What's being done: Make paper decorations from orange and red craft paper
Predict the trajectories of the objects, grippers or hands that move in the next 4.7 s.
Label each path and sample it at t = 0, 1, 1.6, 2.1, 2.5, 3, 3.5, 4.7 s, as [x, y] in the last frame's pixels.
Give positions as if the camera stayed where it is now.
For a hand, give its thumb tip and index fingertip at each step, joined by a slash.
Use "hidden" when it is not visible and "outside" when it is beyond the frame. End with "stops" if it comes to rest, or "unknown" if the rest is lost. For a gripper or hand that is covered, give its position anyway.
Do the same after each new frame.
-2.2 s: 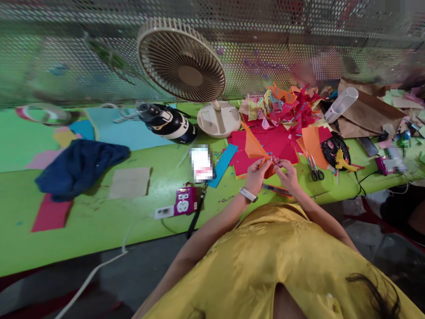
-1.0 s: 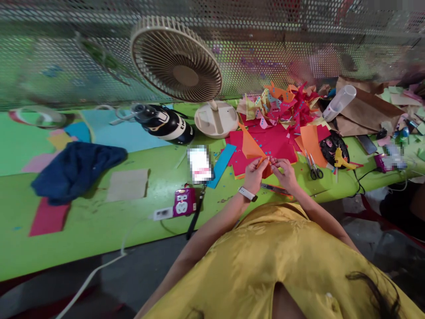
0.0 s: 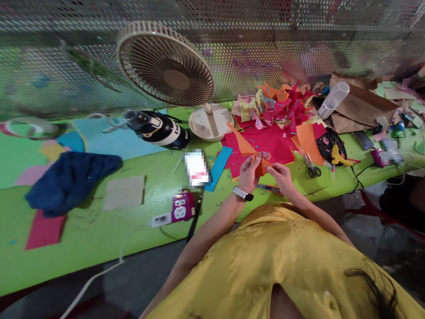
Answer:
folded orange paper piece: [252, 152] [252, 152] [254, 153] [271, 169] [271, 153] [265, 160] [268, 160] [268, 151]
left hand: [263, 156]/[263, 154] [263, 156]/[263, 155] [265, 155]/[265, 154] [271, 186]/[270, 186] [245, 151]/[253, 154] [263, 160]/[263, 162] [268, 166]/[267, 168] [268, 161]/[268, 158]
right hand: [266, 167]/[269, 172] [267, 167]/[268, 175] [266, 173]/[267, 177] [280, 159]/[282, 166] [279, 158]/[278, 159] [279, 174]/[276, 166] [271, 185]/[262, 180] [268, 172]/[269, 174]

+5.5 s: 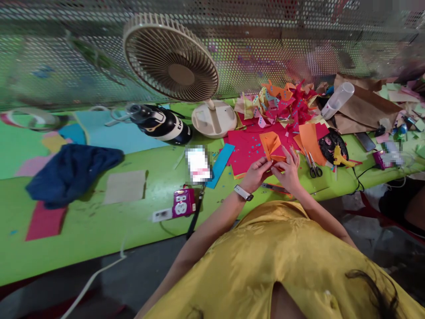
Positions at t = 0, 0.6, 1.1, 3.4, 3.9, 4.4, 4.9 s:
folded orange paper piece: [272, 149] [270, 149] [270, 149] [259, 148] [262, 152] [264, 153] [269, 153]
left hand: [273, 163]/[275, 160] [273, 163]/[274, 161] [273, 163]/[273, 162] [262, 152]/[264, 156] [264, 155]/[266, 157] [267, 158]/[267, 163] [272, 164]/[270, 164]
right hand: [272, 167]/[272, 169] [272, 168]/[271, 169] [271, 168]/[271, 169] [264, 162]/[266, 159] [275, 160]/[272, 165] [276, 163]/[275, 169] [278, 164]/[276, 169]

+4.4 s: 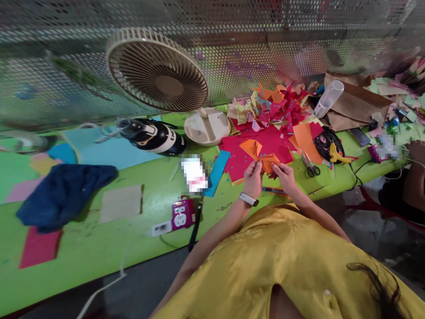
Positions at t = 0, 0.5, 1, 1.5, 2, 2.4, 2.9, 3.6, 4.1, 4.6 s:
folded orange paper piece: [260, 156] [265, 156] [273, 160] [271, 170] [270, 170] [269, 172] [270, 166] [273, 160] stops
left hand: [263, 161]/[264, 166] [269, 167]/[267, 167] [265, 174]/[267, 167] [258, 175]/[265, 166] [259, 186]/[262, 173] [260, 181]/[247, 164] [248, 176]/[249, 162] [258, 186]/[253, 172] [257, 185]/[252, 171] [255, 175]/[246, 161]
right hand: [272, 165]/[272, 172] [275, 166]/[273, 171] [293, 159]/[283, 164] [287, 159]/[284, 161] [285, 169]/[284, 174] [282, 173]/[282, 175] [283, 167]/[283, 170] [289, 171]/[291, 173] [293, 164]/[292, 163] [285, 157]/[280, 148]

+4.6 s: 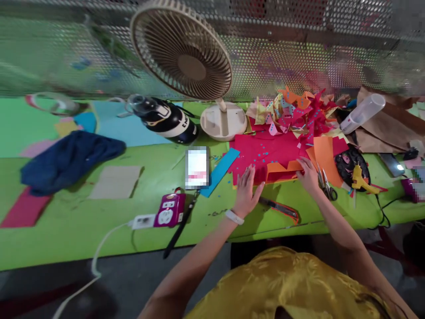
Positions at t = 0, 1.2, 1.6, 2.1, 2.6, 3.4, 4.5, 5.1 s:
folded orange paper piece: [284, 170] [279, 154] [285, 162] [275, 170] [276, 186] [275, 184] [278, 173] [278, 171]
left hand: [262, 185]/[255, 167] [275, 185]/[279, 175] [277, 186]/[277, 167] [267, 175]/[267, 164] [268, 184]/[269, 172] [269, 180]/[268, 169] [260, 168]/[258, 159] [264, 170]/[259, 155]
right hand: [298, 171]/[295, 160] [292, 167]/[290, 163] [276, 181]/[273, 174] [285, 177]/[278, 172] [295, 177]/[292, 173] [292, 178]/[292, 177] [302, 168]/[297, 163] [289, 172]/[287, 166]

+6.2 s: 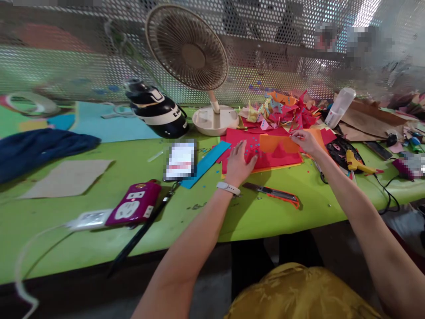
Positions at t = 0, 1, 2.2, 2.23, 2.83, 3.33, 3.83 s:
folded orange paper piece: [278, 144] [270, 151] [274, 159] stops
yellow hot glue gun: [355, 163] [355, 163] [355, 163] [355, 163] [354, 163] [357, 163] [392, 151]
left hand: [257, 156]/[249, 142] [256, 153]/[255, 153] [263, 168]/[261, 151] [263, 169]/[261, 152] [262, 168]/[261, 152] [264, 167]/[261, 155] [263, 166]/[257, 150]
right hand: [289, 137]/[291, 140] [310, 171]/[309, 173] [355, 170]/[352, 161] [360, 172]/[359, 162] [361, 171]/[361, 164] [361, 170]/[361, 162] [376, 159]/[382, 152]

